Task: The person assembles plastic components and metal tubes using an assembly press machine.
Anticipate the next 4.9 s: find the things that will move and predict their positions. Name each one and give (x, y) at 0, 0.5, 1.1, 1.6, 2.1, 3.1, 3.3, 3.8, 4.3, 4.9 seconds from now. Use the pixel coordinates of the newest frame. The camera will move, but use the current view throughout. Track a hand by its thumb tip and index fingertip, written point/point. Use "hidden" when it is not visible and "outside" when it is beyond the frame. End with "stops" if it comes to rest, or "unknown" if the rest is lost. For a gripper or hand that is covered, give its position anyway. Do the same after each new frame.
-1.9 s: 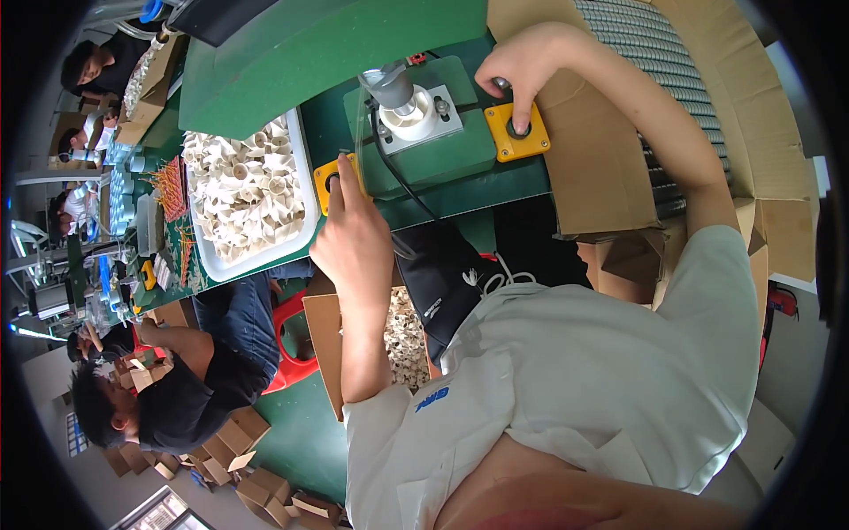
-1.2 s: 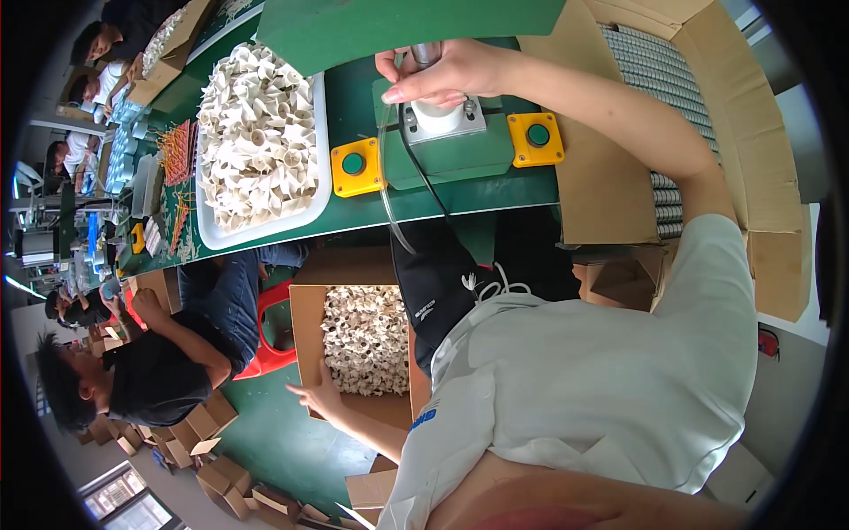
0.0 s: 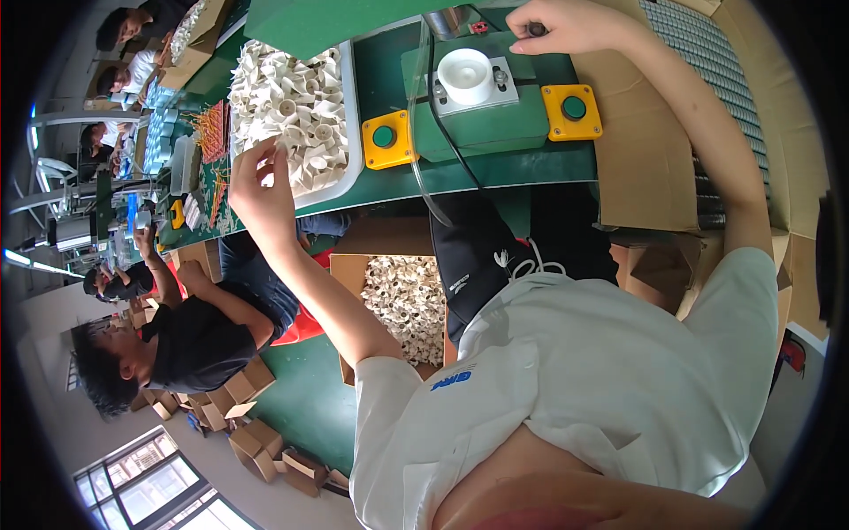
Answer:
white plastic impeller: (276, 146) (462, 71) (463, 73) (464, 76) (463, 74) (373, 279) (371, 330) hidden hidden hidden
white plastic impeller: hidden hidden hidden hidden hidden hidden hidden hidden (290, 128) (467, 71)
stack of short metal tubes: (535, 29) (527, 32) (532, 25) (536, 32) (564, 73) (490, 30) (451, 24) (469, 9) (443, 28) (554, 46)
left hand: (284, 150)/(276, 141) (474, 81)/(481, 58) (472, 80)/(465, 69) (473, 91)/(465, 77) (400, 157)/(394, 152) (384, 268)/(364, 267) (380, 323)/(360, 325) (311, 171)/(301, 158) (320, 150)/(307, 131) (466, 110)/(457, 83)
right hand: (514, 48)/(530, 46) (508, 45)/(525, 41) (512, 48)/(527, 45) (516, 61)/(536, 52) (568, 111)/(584, 87) (479, 70)/(483, 65) (429, 56)/(437, 52) (456, 38)/(466, 47) (443, 50)/(459, 64) (541, 77)/(555, 66)

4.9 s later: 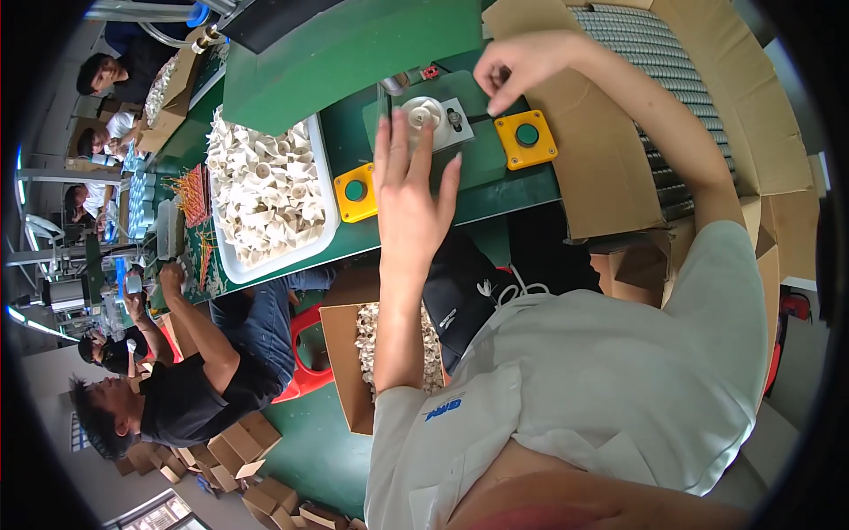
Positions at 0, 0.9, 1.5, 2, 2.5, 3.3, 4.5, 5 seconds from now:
white plastic impeller: (422, 117) (407, 84) hidden hidden hidden hidden hidden hidden
white plastic impeller: hidden hidden hidden hidden (283, 199) (281, 189) (421, 117) (421, 117)
stack of short metal tubes: (501, 76) (482, 53) (419, 64) hidden hidden hidden hidden hidden
left hand: (426, 154)/(414, 129) (421, 87)/(405, 84) (305, 304)/(291, 297) (303, 192)/(293, 179) (298, 201)/(288, 192) (295, 199)/(283, 183) (372, 209)/(365, 191) (382, 187)/(367, 178)
right hand: (493, 108)/(505, 95) (432, 53)/(468, 81) (387, 38)/(408, 88) (465, 27)/(497, 52) (461, 49)/(497, 61) (465, 62)/(491, 66) (525, 131)/(524, 108) (530, 137)/(526, 106)

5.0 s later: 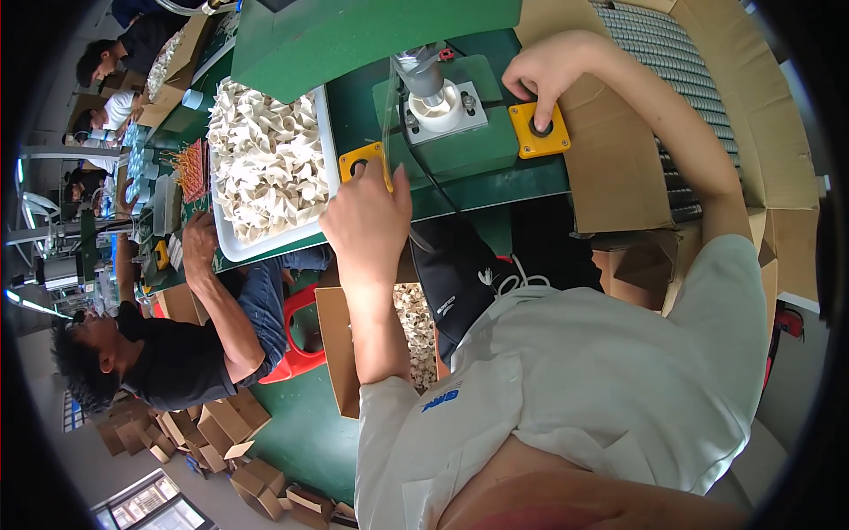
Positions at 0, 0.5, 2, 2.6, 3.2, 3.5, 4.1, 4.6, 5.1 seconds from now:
white plastic impeller: (434, 102) (378, 279) hidden hidden hidden hidden hidden hidden hidden
white plastic impeller: hidden hidden (309, 151) (411, 122) (430, 106) (439, 98) (432, 103) (432, 103) (401, 75)
stack of short metal tubes: hidden (480, 62) (453, 76) (514, 104) (499, 95) hidden hidden hidden (517, 76)
left hand: (388, 169)/(374, 159) (396, 269)/(378, 267) (314, 158)/(305, 136) (420, 117)/(412, 95) (429, 117)/(427, 100) (427, 110)/(429, 100) (393, 152)/(387, 142) (380, 189)/(375, 186) (447, 62)/(422, 75)
right hand: (541, 129)/(539, 98) outside/(424, 72) (405, 34)/(421, 89) (494, 69)/(485, 109) (431, 45)/(465, 88) (467, 26)/(492, 50) (498, 94)/(516, 86) (534, 130)/(537, 103) (517, 113)/(531, 94)

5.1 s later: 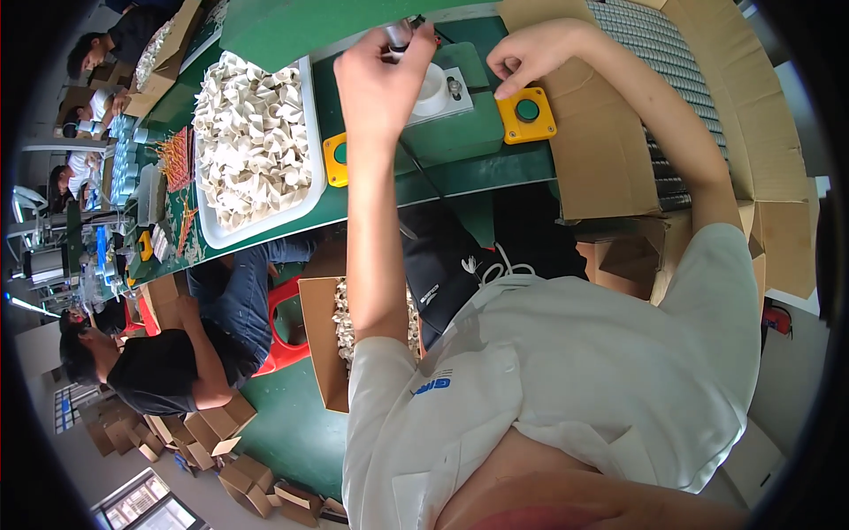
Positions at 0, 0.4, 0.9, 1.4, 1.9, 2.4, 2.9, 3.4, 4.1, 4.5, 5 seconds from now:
white plastic impeller: (395, 56) (365, 179) hidden hidden hidden hidden hidden hidden hidden hidden hidden
white plastic impeller: hidden hidden hidden hidden (236, 196) (428, 79) (429, 85) (425, 81) (409, 51) (354, 300) hidden
stack of short metal tubes: (511, 64) (447, 34) (441, 24) (425, 54) (418, 47) (509, 28) hidden hidden hidden (428, 32) (419, 33)
left hand: (442, 43)/(416, 55) (432, 188)/(356, 166) (312, 344)/(298, 344) (254, 171)/(241, 167) (242, 180)/(234, 182) (430, 82)/(417, 78) (442, 84)/(428, 62) (366, 176)/(363, 147) (431, 54)/(400, 60) (367, 295)/(347, 293) (256, 203)/(245, 198)
right hand: (509, 99)/(523, 82) (405, 16)/(424, 57) outside/(417, 11) (364, 16)/(372, 61) (363, 11)/(360, 48) outside/(458, 29) outside/(480, 31) (516, 96)/(531, 93) (486, 68)/(502, 66) (359, 8)/(355, 28) (395, 11)/(409, 38)

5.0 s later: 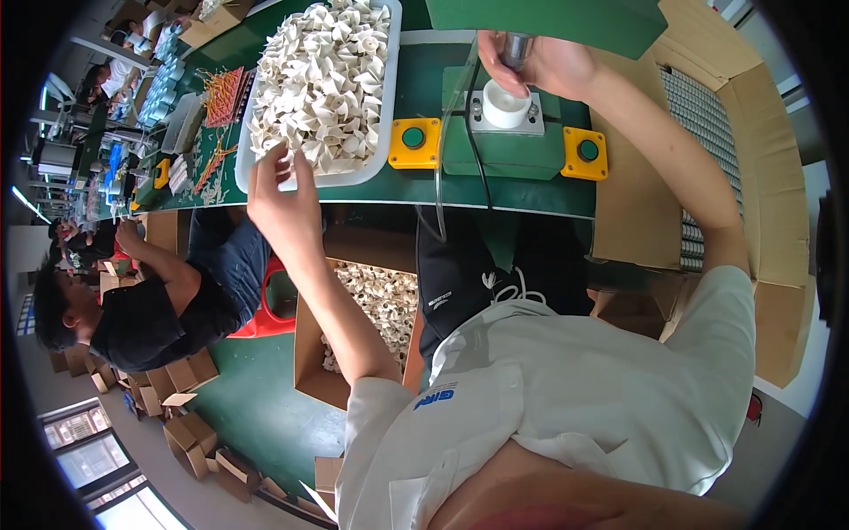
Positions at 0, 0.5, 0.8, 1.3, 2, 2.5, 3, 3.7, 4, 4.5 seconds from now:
white plastic impeller: hidden (312, 118) (493, 97) (491, 100) (501, 70) hidden hidden hidden hidden hidden
white plastic impeller: hidden hidden hidden hidden hidden hidden (329, 138) (394, 112) (496, 84) (486, 97)
stack of short metal tubes: (515, 52) hidden hidden hidden (564, 59) (511, 44) hidden hidden hidden hidden
left hand: (300, 165)/(289, 157) (330, 114)/(318, 101) (482, 102)/(489, 79) (423, 172)/(415, 144) (527, 77)/(508, 83) (342, 271)/(330, 262) (336, 138)/(325, 125) (400, 103)/(391, 98) (495, 70)/(478, 70) (489, 82)/(474, 86)
right hand: (499, 25)/(505, 54) (560, 31)/(571, 53) (551, 30)/(549, 46) (568, 137)/(571, 116) (535, 82)/(539, 83) outside/(488, 36) (650, 50)/(640, 49) (674, 76)/(676, 78) (652, 69)/(654, 67) (665, 56)/(668, 58)

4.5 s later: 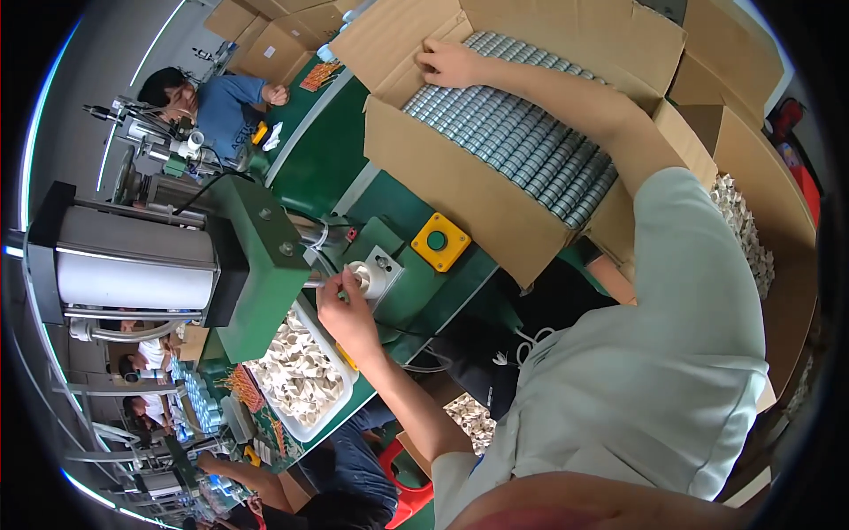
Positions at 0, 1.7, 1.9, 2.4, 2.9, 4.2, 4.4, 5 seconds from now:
white plastic impeller: (358, 278) (369, 272) (366, 272) (366, 271) hidden (362, 275) (328, 261) (445, 464)
stack of short metal tubes: hidden (439, 66) (433, 68) (433, 69) (391, 59) (422, 225) (416, 226) (357, 234)
left hand: (347, 272)/(347, 279) (371, 263)/(366, 261) (371, 262)/(366, 261) (371, 262)/(366, 260) (375, 261)/(368, 257) (372, 332)/(355, 340) (341, 255)/(327, 263) (447, 462)/(435, 469)
right hand: (419, 70)/(424, 65) (421, 80)/(436, 65) (422, 81)/(432, 67) (423, 81)/(432, 67) (393, 72)/(400, 70) (451, 235)/(433, 211) (442, 244)/(427, 222) (373, 259)/(373, 254)

